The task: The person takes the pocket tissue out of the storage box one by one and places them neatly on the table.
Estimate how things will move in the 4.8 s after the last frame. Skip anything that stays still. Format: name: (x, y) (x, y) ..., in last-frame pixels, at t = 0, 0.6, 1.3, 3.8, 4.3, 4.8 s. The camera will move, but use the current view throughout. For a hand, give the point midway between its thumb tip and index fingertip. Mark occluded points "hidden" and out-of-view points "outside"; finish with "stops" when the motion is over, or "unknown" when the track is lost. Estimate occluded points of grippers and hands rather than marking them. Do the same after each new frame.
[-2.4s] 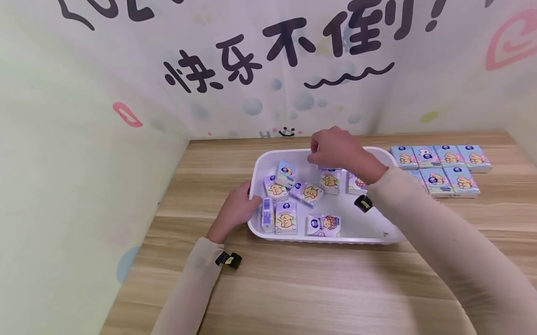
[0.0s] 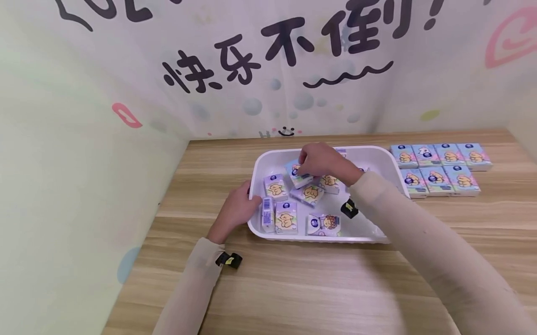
blue pocket tissue pack: (299, 174) (310, 173) (333, 170) hidden hidden (489, 179)
right hand: (299, 170) (311, 169) (335, 166) unknown

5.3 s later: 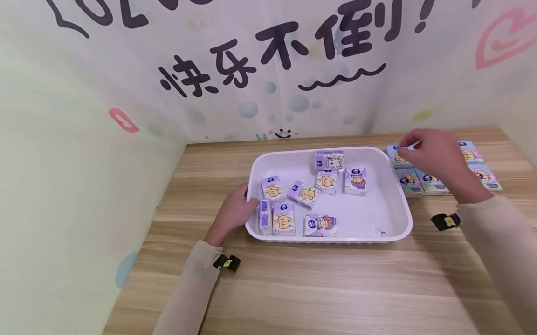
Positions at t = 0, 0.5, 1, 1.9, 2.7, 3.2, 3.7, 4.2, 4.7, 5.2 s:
purple tissue pack with white cartoon: (330, 160) (330, 160) (330, 160) (329, 164) (348, 159) (369, 162) (393, 170) (411, 179) (421, 186) (421, 209)
right hand: (400, 149) (357, 148) (335, 155) (328, 160) (352, 156) (373, 159) (400, 167) (417, 177) (426, 185) (425, 206)

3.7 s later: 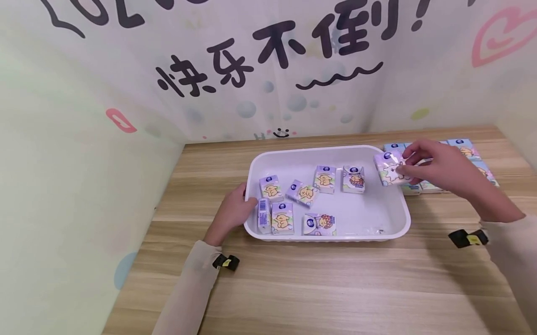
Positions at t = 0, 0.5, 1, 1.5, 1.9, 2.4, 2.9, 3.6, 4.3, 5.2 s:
purple tissue pack with white cartoon: (391, 168) (409, 177) (419, 183) (419, 207) (419, 206) (419, 204) stops
right hand: (398, 166) (415, 175) (424, 183) (423, 204) (423, 205) (422, 203) (417, 200) (368, 173) (332, 170) (319, 175)

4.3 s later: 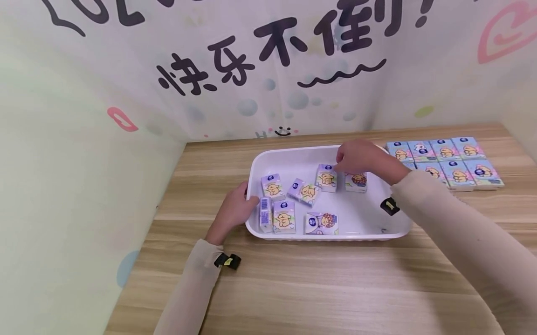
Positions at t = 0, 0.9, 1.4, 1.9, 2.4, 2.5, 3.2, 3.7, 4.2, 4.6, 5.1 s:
purple tissue pack with yellow cartoon: (326, 178) (324, 177) (328, 179) (336, 177) (349, 174) (352, 175) (386, 181) (417, 187) (442, 199) (448, 201) (446, 202)
right hand: (334, 169) (321, 173) (322, 173) (330, 171) (344, 168) (348, 169) (383, 175) (414, 178) (441, 188) (448, 190) (445, 193)

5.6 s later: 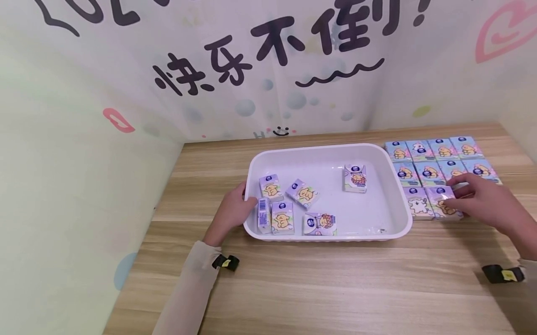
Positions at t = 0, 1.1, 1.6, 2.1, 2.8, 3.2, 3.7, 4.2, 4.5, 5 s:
purple tissue pack with grape cartoon: (355, 179) (355, 179) (355, 179) (355, 179) (351, 177) (347, 179) (350, 177) (365, 174) (379, 173) (401, 175)
right hand: (445, 194) (407, 174) (368, 166) (353, 170) (346, 173) (341, 174) (344, 172) (359, 169) (374, 167) (394, 167)

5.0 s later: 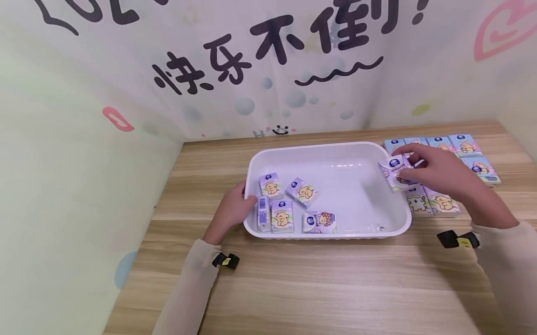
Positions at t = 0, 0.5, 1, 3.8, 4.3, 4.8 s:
purple tissue pack with grape cartoon: (399, 172) (409, 173) (429, 175) hidden hidden (468, 198)
right hand: (393, 165) (404, 165) (424, 166) unknown

